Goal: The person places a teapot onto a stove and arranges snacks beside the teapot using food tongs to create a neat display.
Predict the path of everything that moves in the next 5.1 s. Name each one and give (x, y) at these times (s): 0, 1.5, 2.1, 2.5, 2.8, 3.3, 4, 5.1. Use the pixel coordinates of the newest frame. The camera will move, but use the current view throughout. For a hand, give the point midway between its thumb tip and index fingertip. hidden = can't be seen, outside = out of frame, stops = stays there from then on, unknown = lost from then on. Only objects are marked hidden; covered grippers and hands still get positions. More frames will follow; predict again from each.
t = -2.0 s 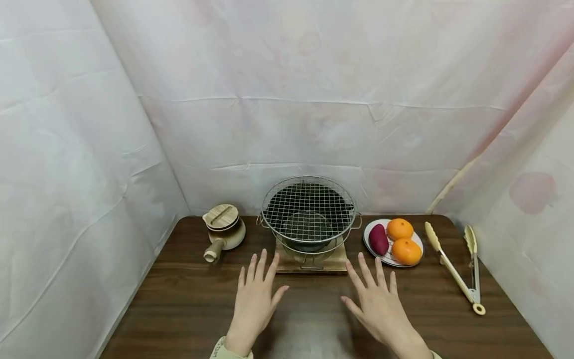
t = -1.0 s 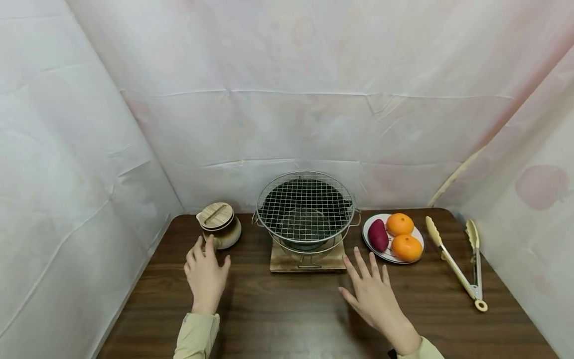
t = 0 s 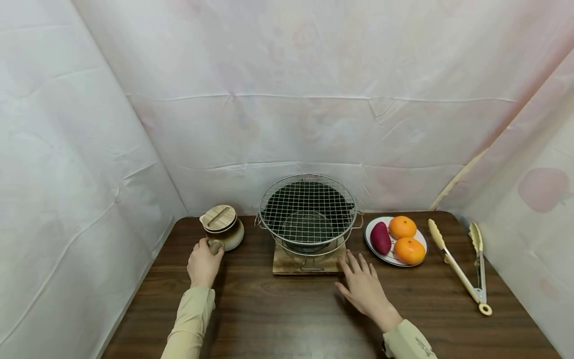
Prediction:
ceramic teapot with wooden lid: (222, 228) (222, 228) (222, 228) (223, 229) (223, 229) (219, 212) (233, 187) (277, 181)
left hand: (211, 245) (211, 250) (211, 250) (211, 249) (208, 248) (203, 231) (211, 208) (256, 196)

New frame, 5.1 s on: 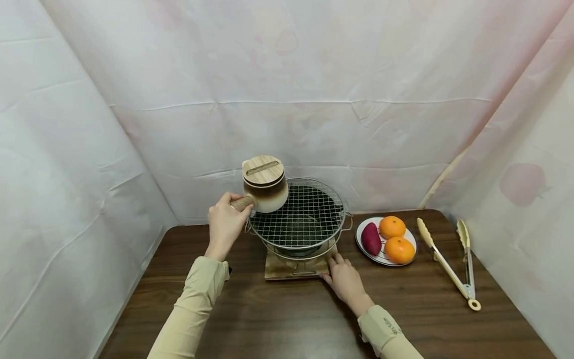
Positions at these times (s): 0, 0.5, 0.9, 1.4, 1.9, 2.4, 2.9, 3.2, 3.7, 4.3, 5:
ceramic teapot with wooden lid: (265, 185) (272, 186) (276, 186) (280, 184) stops
left hand: (244, 202) (253, 201) (257, 199) (262, 196) (263, 196) (263, 196) (263, 196) (262, 196) (254, 201) (247, 228) (263, 257)

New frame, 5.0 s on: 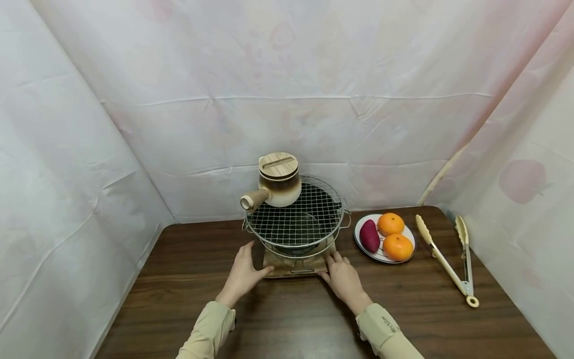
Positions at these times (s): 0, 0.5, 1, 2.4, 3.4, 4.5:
left hand: (261, 255) (270, 261) (272, 262) stops
right hand: (321, 265) (321, 265) (321, 265) (373, 254) (441, 255) (449, 254)

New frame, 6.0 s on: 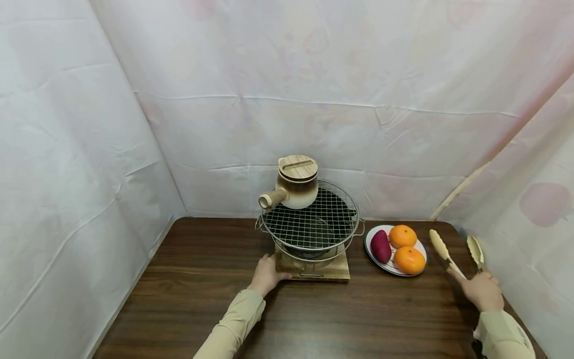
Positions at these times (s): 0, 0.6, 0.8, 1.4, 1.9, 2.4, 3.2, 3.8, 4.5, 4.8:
cream-tipped metal food tongs: (457, 269) (455, 264) (448, 267) (438, 288) (438, 293) (437, 297) (439, 292) (430, 266) (404, 244) (395, 238)
orange mandarin: (409, 260) (409, 260) (409, 260) (409, 260) (409, 260) (410, 260) (413, 255) (401, 228) (372, 207) (363, 205)
right hand: (473, 274) (472, 263) (467, 266) (454, 286) (452, 291) (449, 294) (452, 291) (440, 264) (413, 240) (403, 235)

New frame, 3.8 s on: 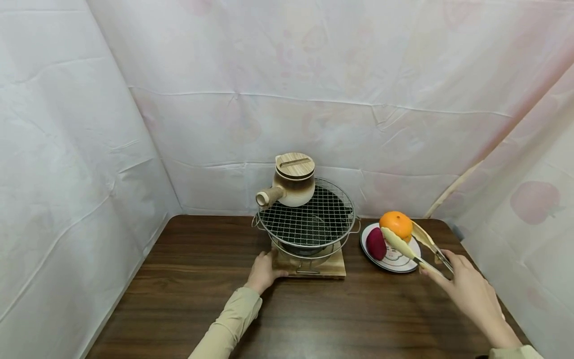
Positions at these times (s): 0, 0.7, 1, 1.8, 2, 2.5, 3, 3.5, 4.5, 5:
cream-tipped metal food tongs: (425, 262) (400, 241) (391, 235) (367, 223) (366, 223) (362, 220) (360, 219) (359, 222) (380, 228) (397, 234)
orange mandarin: (396, 225) (369, 205) (360, 202) (339, 197) (337, 197) (332, 195) stops
right hand: (434, 261) (408, 237) (399, 232) (374, 221) (373, 220) (367, 216) (365, 216) (364, 216) (392, 223) (411, 233)

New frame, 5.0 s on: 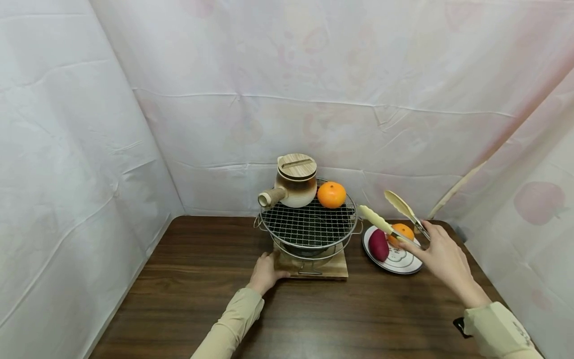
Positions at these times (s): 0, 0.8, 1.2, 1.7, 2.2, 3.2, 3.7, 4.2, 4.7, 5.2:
cream-tipped metal food tongs: (399, 235) (408, 258) (407, 269) (408, 274) (412, 276) (408, 272) (404, 269) (405, 269) (410, 259) (416, 246)
purple sweet potato: (378, 245) (378, 245) (378, 245) (378, 245) (380, 241) (380, 241) (380, 241) (380, 241) (383, 225) (389, 206)
right hand: (413, 234) (418, 256) (418, 267) (418, 274) (419, 276) (415, 273) (411, 271) (412, 269) (416, 257) (425, 245)

